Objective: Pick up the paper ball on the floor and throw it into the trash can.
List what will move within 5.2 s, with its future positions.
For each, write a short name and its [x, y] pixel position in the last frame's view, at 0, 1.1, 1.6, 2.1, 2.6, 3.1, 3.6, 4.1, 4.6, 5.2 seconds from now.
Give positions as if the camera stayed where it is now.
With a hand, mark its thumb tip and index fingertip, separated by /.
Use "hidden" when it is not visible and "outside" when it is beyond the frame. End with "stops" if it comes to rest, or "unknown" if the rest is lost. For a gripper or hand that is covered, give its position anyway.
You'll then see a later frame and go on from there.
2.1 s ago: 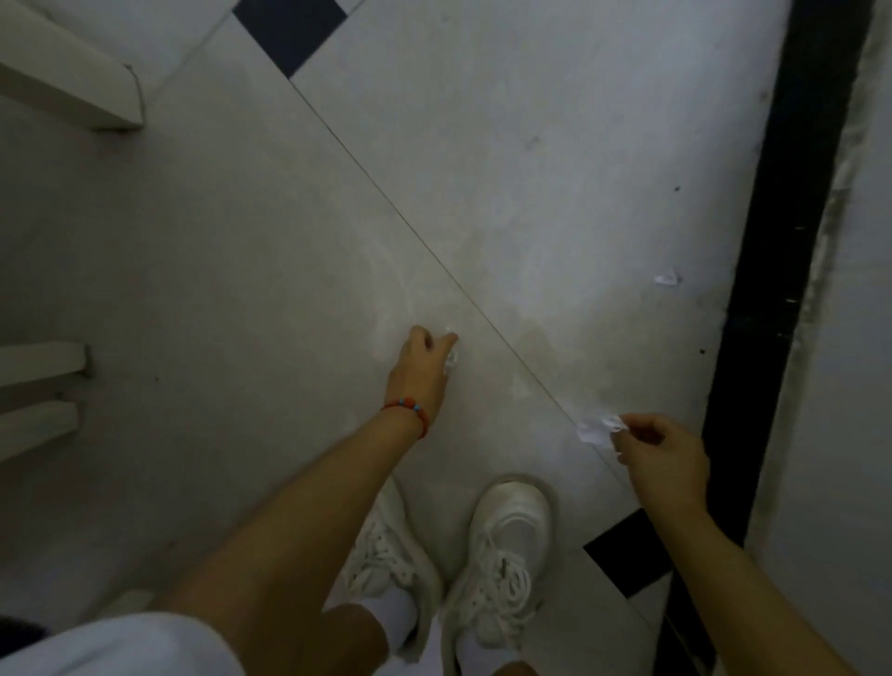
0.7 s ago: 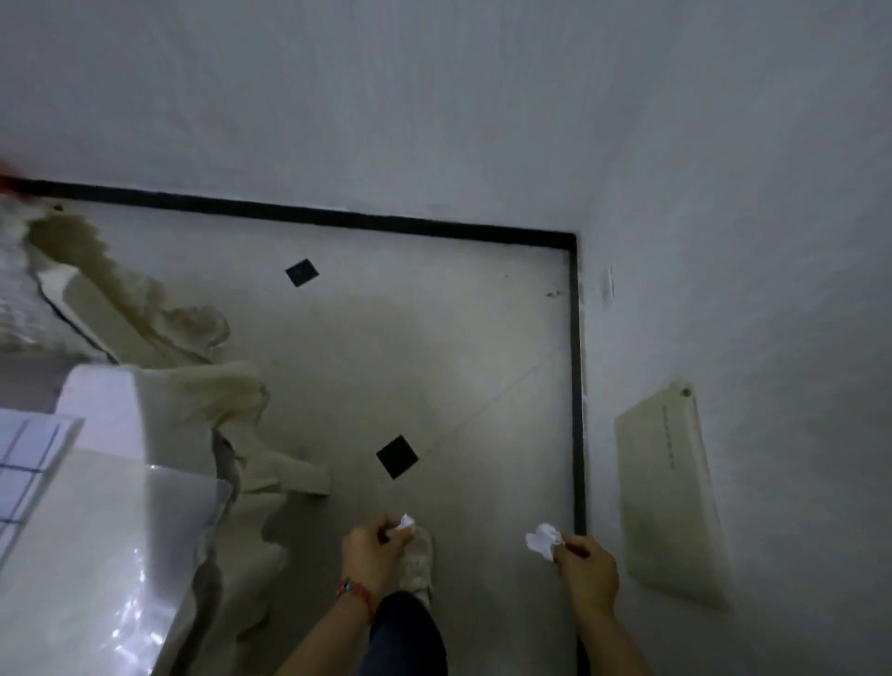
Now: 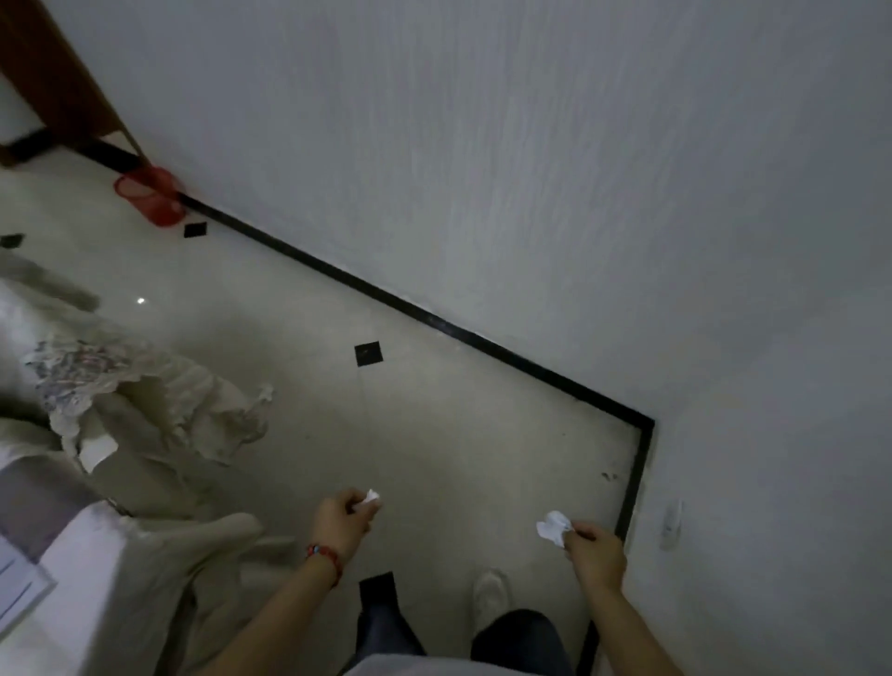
crumpled white paper ball: [553, 527] [356, 239] [233, 158] [141, 119] [98, 86] [81, 80] [102, 130] [121, 158] [121, 158] hidden
small crumpled white paper ball: [368, 499] [211, 244] [122, 189] [6, 121] outside outside [68, 126] [102, 157] [63, 127] hidden
left hand: [376, 497]/[366, 516] [224, 259]/[223, 256] [136, 206]/[144, 211] [27, 143]/[24, 138] outside outside [81, 132]/[81, 141] [113, 160]/[113, 168] [39, 136]/[42, 146] outside
right hand: [551, 522]/[553, 527] [362, 242]/[362, 245] [239, 160]/[237, 160] [148, 120]/[146, 120] [103, 85]/[106, 89] [86, 81]/[91, 86] [110, 133]/[110, 132] [136, 157]/[140, 161] [100, 123]/[106, 131] outside

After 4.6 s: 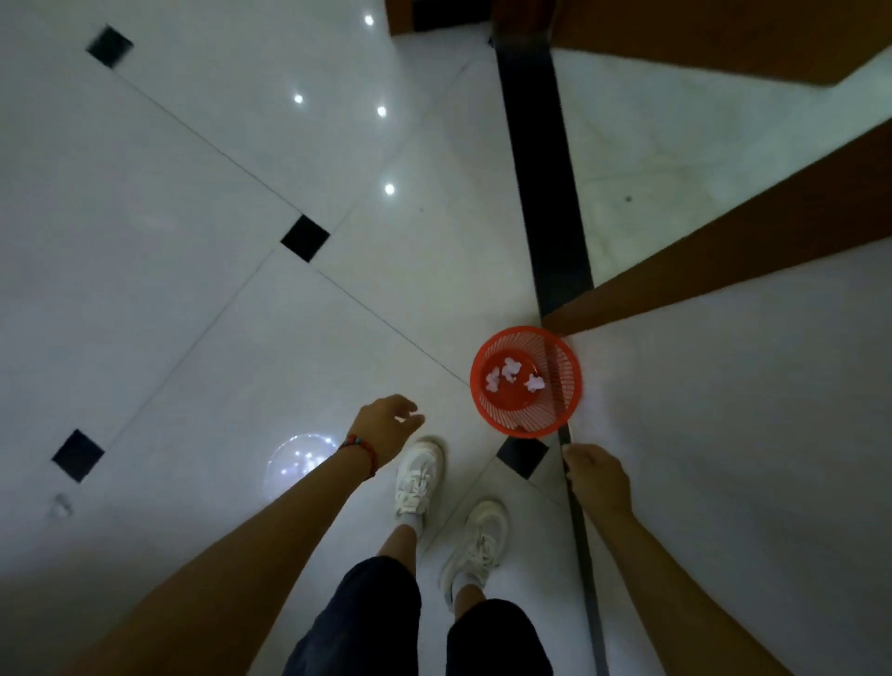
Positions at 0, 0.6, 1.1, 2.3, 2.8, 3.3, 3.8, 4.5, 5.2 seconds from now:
crumpled white paper ball: [60, 507] [60, 507] [60, 507] [60, 507] [60, 507] [69, 507] [2, 516] outside outside
left hand: [422, 412]/[414, 408] [26, 579]/[58, 567] outside outside outside [94, 531]/[97, 523] [25, 552]/[21, 546] outside outside
right hand: [569, 447]/[563, 454] [378, 433]/[383, 439] outside/[31, 349] outside outside [58, 502]/[58, 508] outside outside outside

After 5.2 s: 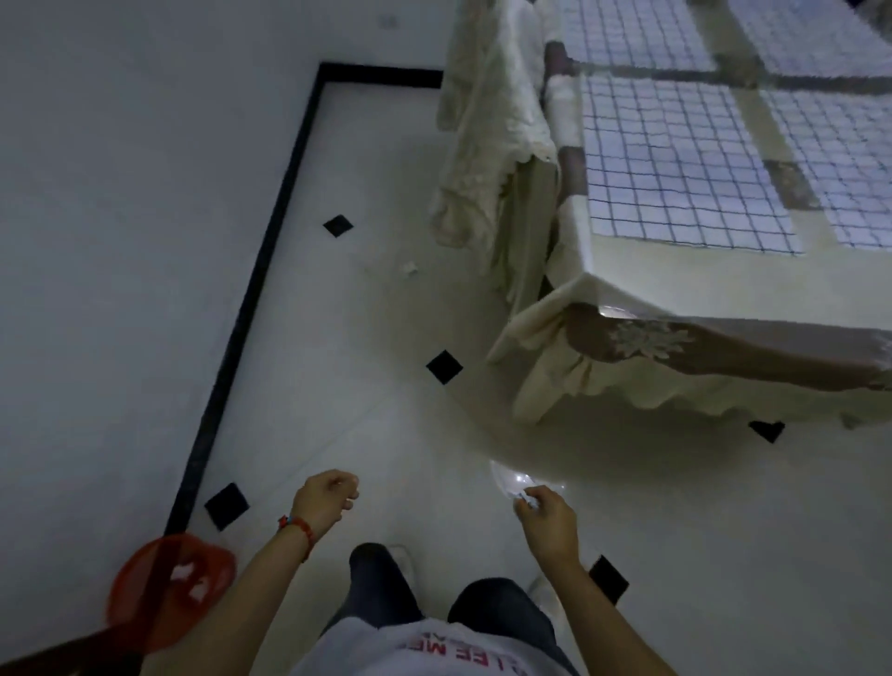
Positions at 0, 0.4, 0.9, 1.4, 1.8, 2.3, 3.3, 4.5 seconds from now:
crumpled white paper ball: [528, 498] [452, 400] [412, 238] [412, 169] [414, 170] [431, 237] [416, 235] [294, 71]
crumpled white paper ball: [408, 268] [408, 268] [408, 268] [408, 268] [408, 268] [408, 268] [386, 234] [222, 104]
left hand: [353, 481]/[360, 485] [281, 416]/[285, 418] [261, 271]/[266, 271] [295, 172]/[297, 175] [357, 163]/[359, 165] [393, 240]/[389, 243] [383, 234]/[382, 238] [229, 113]/[230, 104]
right hand: [521, 498]/[516, 500] [447, 403]/[448, 411] [412, 242]/[412, 249] [406, 171]/[407, 181] [411, 178]/[410, 180] [428, 237]/[431, 242] [414, 236]/[414, 240] [292, 78]/[293, 79]

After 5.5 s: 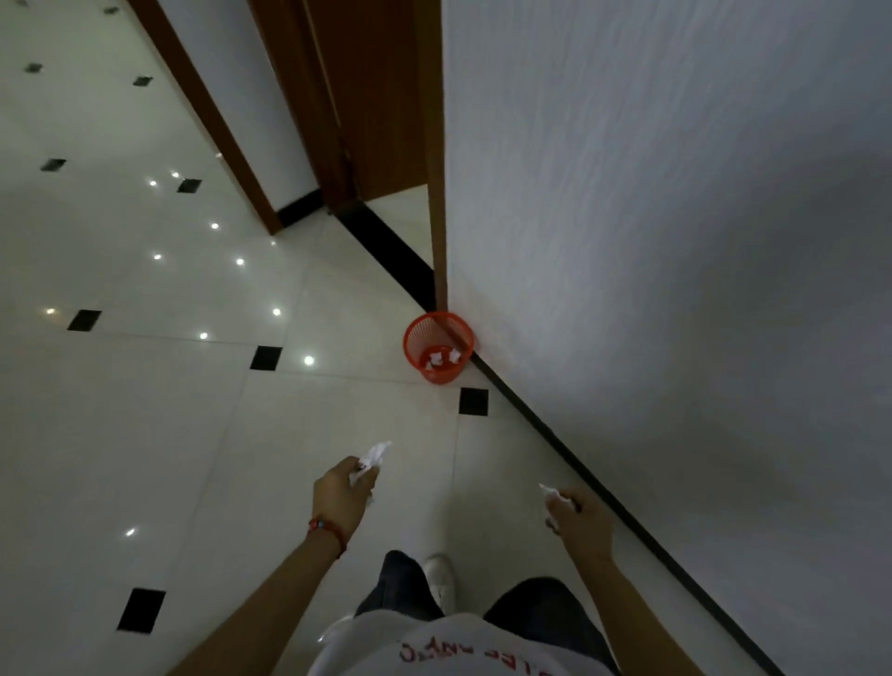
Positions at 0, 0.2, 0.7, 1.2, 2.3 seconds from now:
crumpled white paper ball: [556, 500] [536, 454] [487, 314] [425, 313] [433, 343]
crumpled white paper ball: [371, 460] [366, 388] [333, 305] [314, 221] [412, 315]
left hand: [374, 468]/[370, 487] [372, 397]/[367, 412] [338, 314]/[333, 323] [323, 232]/[318, 237] [410, 322]/[407, 326]
right hand: [547, 497]/[553, 515] [529, 453]/[527, 467] [482, 314]/[481, 322] [422, 307]/[421, 311] [434, 338]/[433, 341]

